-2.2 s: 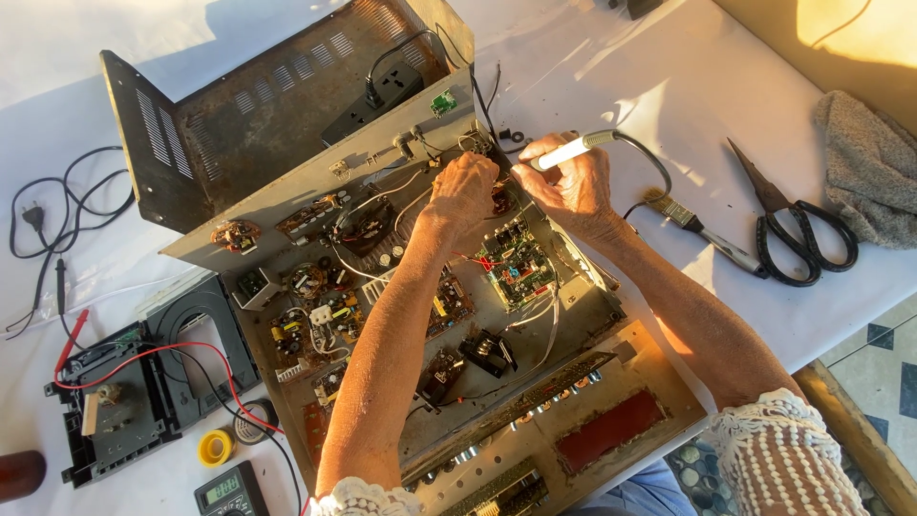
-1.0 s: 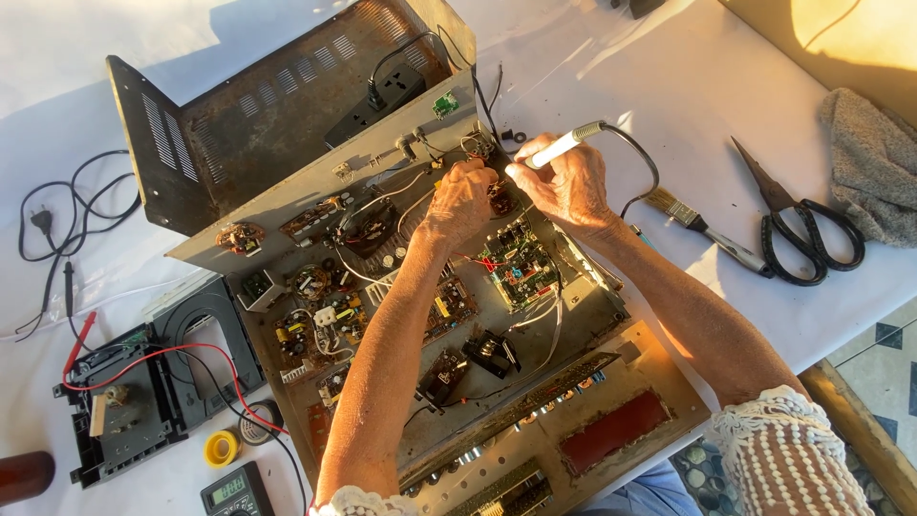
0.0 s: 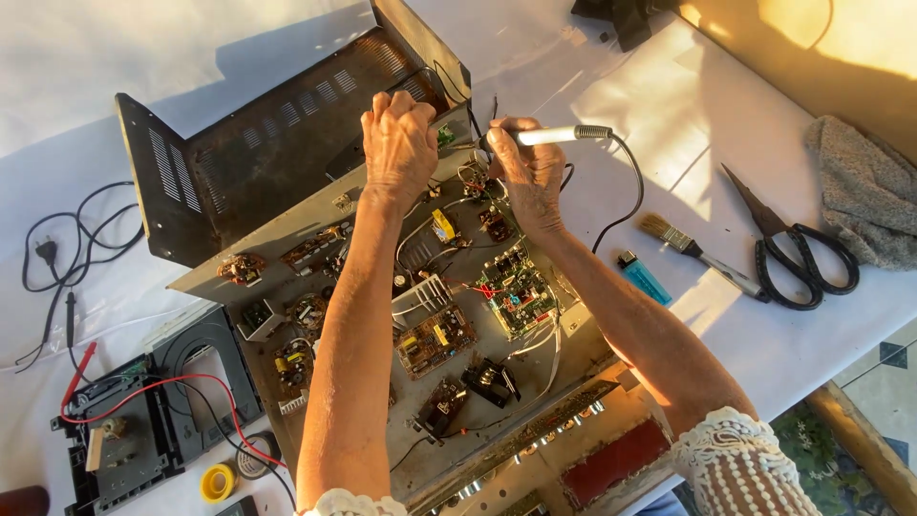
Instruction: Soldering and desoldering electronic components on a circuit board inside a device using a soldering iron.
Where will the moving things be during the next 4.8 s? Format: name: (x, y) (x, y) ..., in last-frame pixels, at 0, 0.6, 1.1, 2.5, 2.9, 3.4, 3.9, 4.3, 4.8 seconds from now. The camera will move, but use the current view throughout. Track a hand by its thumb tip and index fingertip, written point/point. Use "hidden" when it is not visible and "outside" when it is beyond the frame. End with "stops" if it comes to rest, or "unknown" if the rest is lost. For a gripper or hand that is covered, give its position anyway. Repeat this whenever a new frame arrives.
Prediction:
white-handled soldering iron: (537, 136) (535, 141) (533, 141) (537, 131) (534, 141) (536, 143) (531, 152) stops

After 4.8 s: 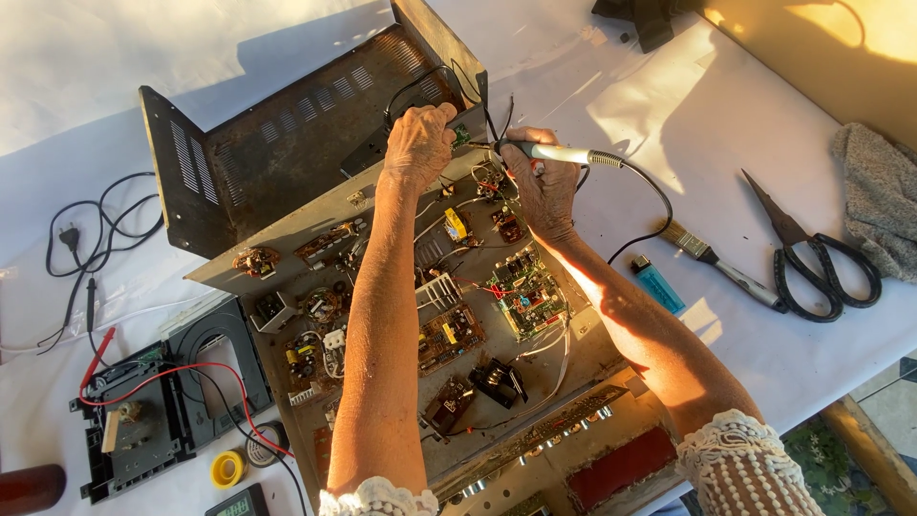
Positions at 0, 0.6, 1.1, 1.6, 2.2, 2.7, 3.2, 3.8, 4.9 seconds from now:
white-handled soldering iron: (546, 152) (544, 153) (544, 154) (541, 156) (541, 156) (538, 158) (541, 156) (545, 154) (521, 184)
right hand: (502, 142)/(507, 134) (500, 146)/(504, 137) (503, 147)/(507, 138) (497, 148)/(501, 140) (498, 150)/(502, 141) (495, 151)/(498, 142) (497, 150)/(501, 141) (503, 146)/(505, 136) (480, 171)/(484, 157)

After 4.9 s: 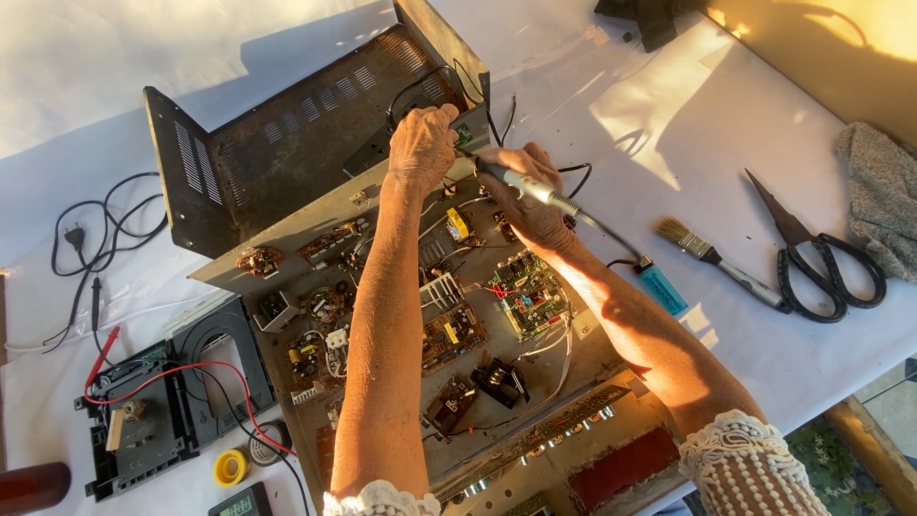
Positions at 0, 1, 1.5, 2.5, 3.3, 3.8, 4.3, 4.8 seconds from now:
white-handled soldering iron: (523, 183) (501, 207) (494, 212) (492, 217) (514, 194) (514, 189) (499, 200) (515, 183)
left hand: (454, 133)/(455, 112) (453, 135)/(451, 117) (449, 130)/(455, 126) stops
right hand: (481, 171)/(486, 157) (459, 202)/(466, 191) (472, 194)/(465, 188) (472, 193)/(464, 190) (480, 178)/(481, 164) (475, 178)/(483, 160) (472, 186)/(467, 172) (479, 171)/(482, 157)

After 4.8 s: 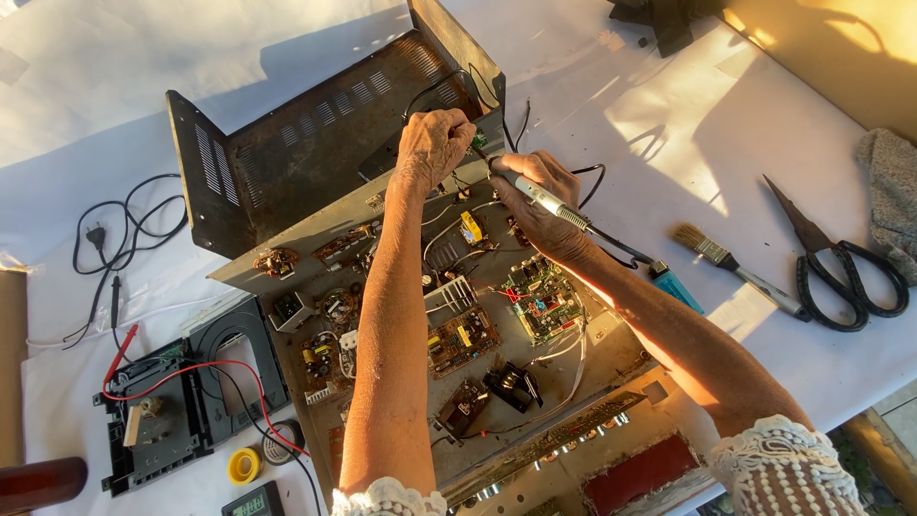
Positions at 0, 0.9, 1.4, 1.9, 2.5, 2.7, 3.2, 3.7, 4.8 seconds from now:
white-handled soldering iron: (530, 188) (527, 201) (522, 205) (526, 199) (519, 206) (518, 210) (521, 204) (523, 206) (513, 212)
left hand: (461, 131)/(468, 134) (458, 133)/(467, 135) (459, 133)/(466, 135) (459, 134)/(465, 136) (458, 133)/(467, 136) (459, 133)/(466, 137) (459, 132)/(465, 134) (450, 138)/(446, 138) (437, 163)/(430, 139)
right hand: (494, 175)/(498, 161) (494, 186)/(496, 174) (491, 190)/(492, 175) (493, 187)/(498, 172) (487, 192)/(490, 178) (489, 192)/(486, 177) (490, 190)/(491, 174) (486, 191)/(489, 178) (476, 204)/(478, 187)

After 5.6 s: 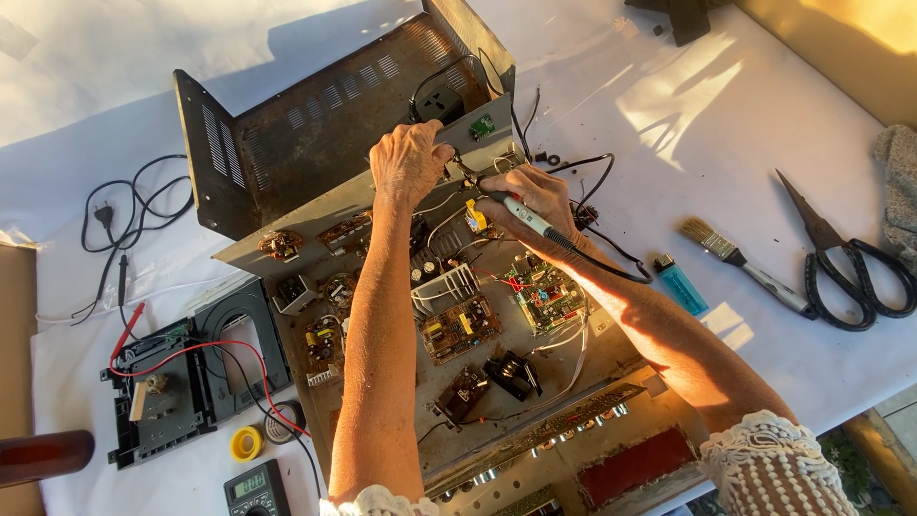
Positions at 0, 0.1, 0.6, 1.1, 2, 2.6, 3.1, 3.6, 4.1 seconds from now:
white-handled soldering iron: (517, 209) (525, 211) (524, 204) (525, 204) (522, 206) (535, 193) (538, 189) stops
right hand: (478, 203)/(485, 188) (488, 193)/(488, 188) (489, 190)/(491, 176) (487, 191)/(492, 174) (490, 194)/(491, 181) (502, 178)/(505, 160) (503, 176)/(506, 159) stops

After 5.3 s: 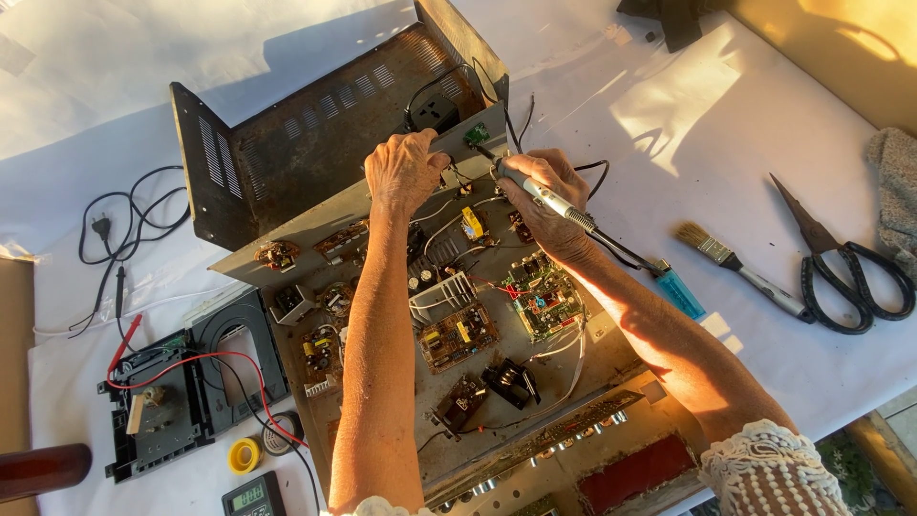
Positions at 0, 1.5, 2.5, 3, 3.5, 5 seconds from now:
left hand: (437, 160)/(432, 138) (437, 161)/(433, 138) (437, 161)/(433, 140) (436, 162)/(432, 140) (436, 162)/(433, 141) (387, 160)/(376, 174)
right hand: (498, 172)/(510, 156) (498, 177)/(505, 158) (500, 174)/(505, 158) (497, 179)/(503, 161) stops

